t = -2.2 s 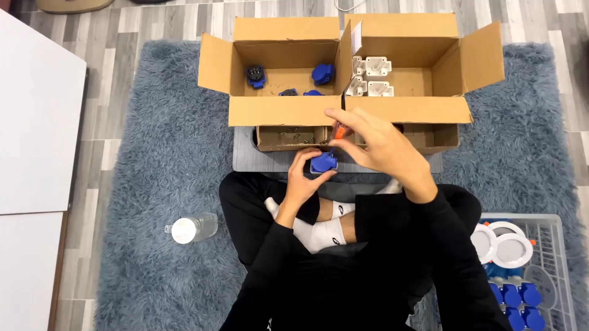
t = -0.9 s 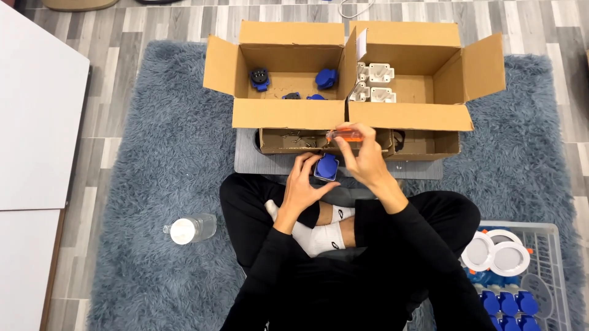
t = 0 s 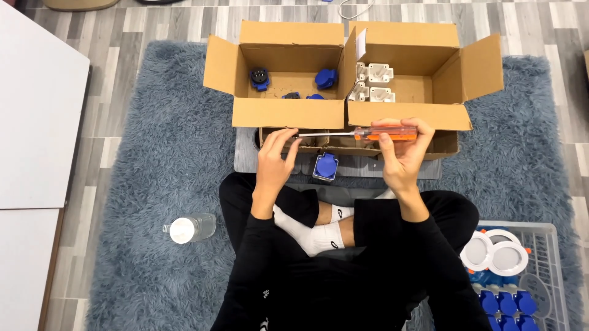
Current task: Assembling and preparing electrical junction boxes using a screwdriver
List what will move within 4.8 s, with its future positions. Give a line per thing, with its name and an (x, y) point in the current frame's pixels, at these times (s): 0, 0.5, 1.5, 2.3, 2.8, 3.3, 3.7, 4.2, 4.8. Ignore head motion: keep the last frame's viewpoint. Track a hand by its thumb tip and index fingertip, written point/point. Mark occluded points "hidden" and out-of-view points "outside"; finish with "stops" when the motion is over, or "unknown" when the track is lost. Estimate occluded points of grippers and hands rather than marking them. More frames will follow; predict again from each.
orange-handled screwdriver: (364, 134) (367, 133) (373, 137) (384, 133) (373, 128) (357, 136) (357, 133) (356, 134) (354, 139)
small metal screw: (296, 135) (294, 135) (302, 143) (339, 160) (335, 153) (335, 157) hidden hidden hidden
left hand: (298, 141)/(298, 130) (292, 135)/(295, 129) (300, 144)/(305, 139) (330, 175)/(327, 152) (332, 182)/(324, 154) stops
right hand: (382, 132)/(404, 121) (387, 132)/(409, 121) (393, 136)/(412, 120) (395, 128)/(418, 94) (377, 128)/(394, 97) (365, 138)/(365, 103) (340, 135)/(352, 100) (348, 138)/(351, 107) (356, 144)/(347, 109)

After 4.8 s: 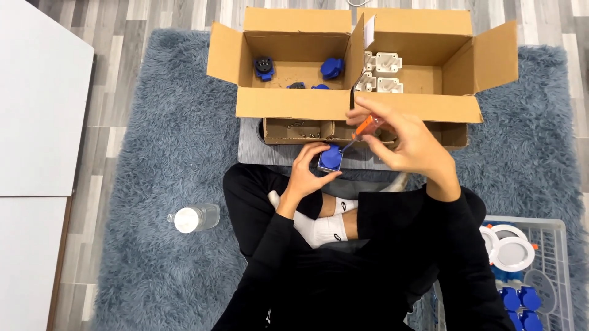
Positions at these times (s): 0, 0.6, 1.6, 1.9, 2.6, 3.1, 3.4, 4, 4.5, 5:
right hand: (363, 136)/(355, 99) (351, 135)/(354, 101) (366, 137)/(352, 97) (353, 133)/(355, 101) (357, 136)/(354, 103) (349, 134)/(350, 102) (363, 132)/(353, 98) (354, 140)/(348, 97) (352, 136)/(352, 106) (353, 141)/(350, 112)

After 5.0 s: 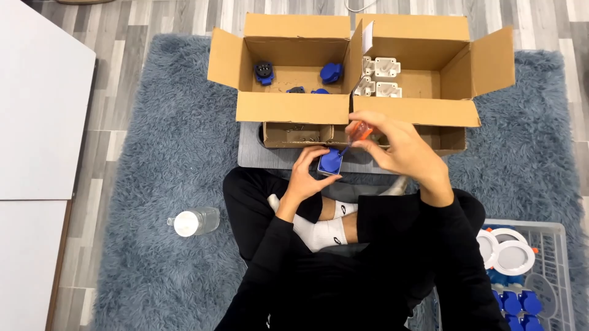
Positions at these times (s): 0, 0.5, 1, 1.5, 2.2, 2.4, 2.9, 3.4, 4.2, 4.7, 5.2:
orange-handled screwdriver: (357, 134) (367, 135) (346, 126) (339, 132) (343, 134) (347, 132) (370, 130) (372, 131) (373, 132) stops
small metal screw: hidden hidden hidden hidden hidden hidden (300, 132) (301, 133) (299, 134) (302, 139) (307, 142)
left hand: (340, 176)/(329, 151) (340, 176)/(328, 151) (340, 177)/(328, 152) (341, 179)/(330, 152) (313, 151)/(303, 138) (311, 150)/(301, 135) (304, 137)/(300, 122) (301, 134)/(304, 128) (302, 134)/(303, 128) (302, 138)/(305, 129) (304, 143)/(305, 135)
right hand: (352, 144)/(349, 115) (361, 132)/(378, 108) (352, 129)/(366, 113) (335, 135)/(349, 123) (339, 137)/(352, 121) (349, 133)/(363, 118) (386, 130)/(409, 119) (392, 129)/(417, 116) (392, 131)/(416, 120) (392, 132)/(415, 118) (386, 136)/(410, 117)

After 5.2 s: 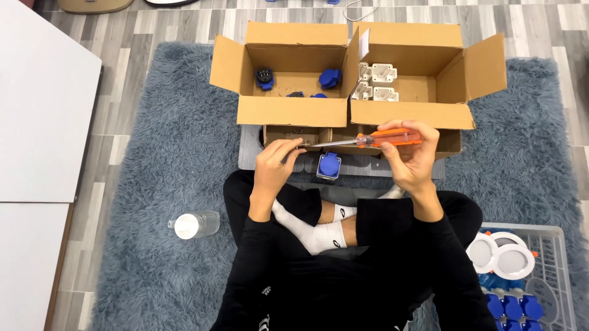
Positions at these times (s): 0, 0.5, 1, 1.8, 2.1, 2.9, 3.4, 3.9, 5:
orange-handled screwdriver: (369, 141) (348, 154) (315, 157) (294, 145) (303, 148) (315, 159) stops
left hand: (302, 147)/(303, 140) (333, 174)/(325, 148) (323, 166)/(312, 142) (304, 150)/(276, 125) (315, 154)/(294, 128) (313, 159)/(321, 144) (311, 160)/(322, 143) (312, 162)/(325, 143) (324, 174)/(324, 144)
right hand: (382, 141)/(404, 122) (350, 151)/(372, 119) (327, 170)/(341, 139) (319, 171)/(328, 155) (319, 173)/(327, 157) (320, 177)/(328, 161) stops

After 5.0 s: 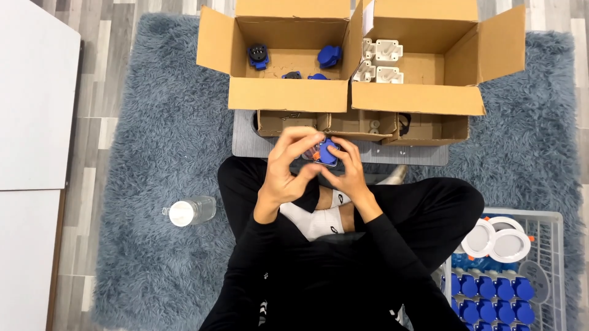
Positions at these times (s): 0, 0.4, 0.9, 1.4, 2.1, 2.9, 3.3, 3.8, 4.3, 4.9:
left hand: (323, 167)/(324, 134) (314, 155)/(325, 135) (312, 153)/(322, 131) (322, 162)/(322, 132) (311, 154)/(325, 137) (313, 155)/(325, 133) (324, 154)/(326, 132) (323, 155)/(329, 133) (322, 157)/(335, 139) (329, 162)/(333, 140)

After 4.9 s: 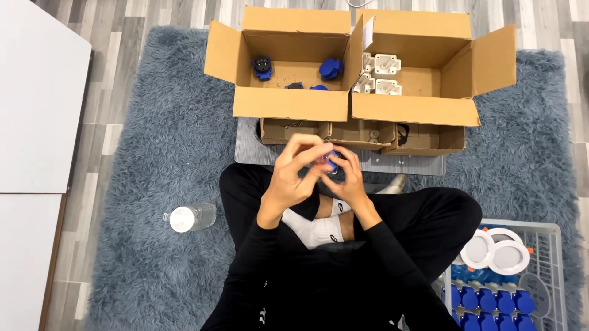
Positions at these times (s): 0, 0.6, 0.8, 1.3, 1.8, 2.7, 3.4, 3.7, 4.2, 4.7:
orange-handled screwdriver: (321, 161) (319, 159) (321, 159) (321, 156) (280, 145) (288, 135) (266, 137) (248, 139) (261, 145) (262, 147)
small metal screw: hidden hidden hidden hidden hidden hidden hidden (308, 134) (339, 151) (336, 155)
left hand: (330, 166)/(334, 145) (320, 159)/(332, 139) (334, 167)/(331, 140) (327, 163)/(329, 133) (287, 150)/(246, 129) (298, 137)/(275, 119) (269, 136)/(230, 123) (252, 138)/(202, 129) (258, 143)/(210, 127) (260, 146)/(213, 128)
right hand: (319, 171)/(329, 154) (318, 171)/(328, 155) (319, 172)/(328, 155) (319, 171)/(328, 154) (318, 170)/(328, 154) (318, 170)/(328, 155) (322, 173)/(325, 156) (320, 166)/(332, 152) (340, 154)/(337, 140) (339, 159)/(338, 151)

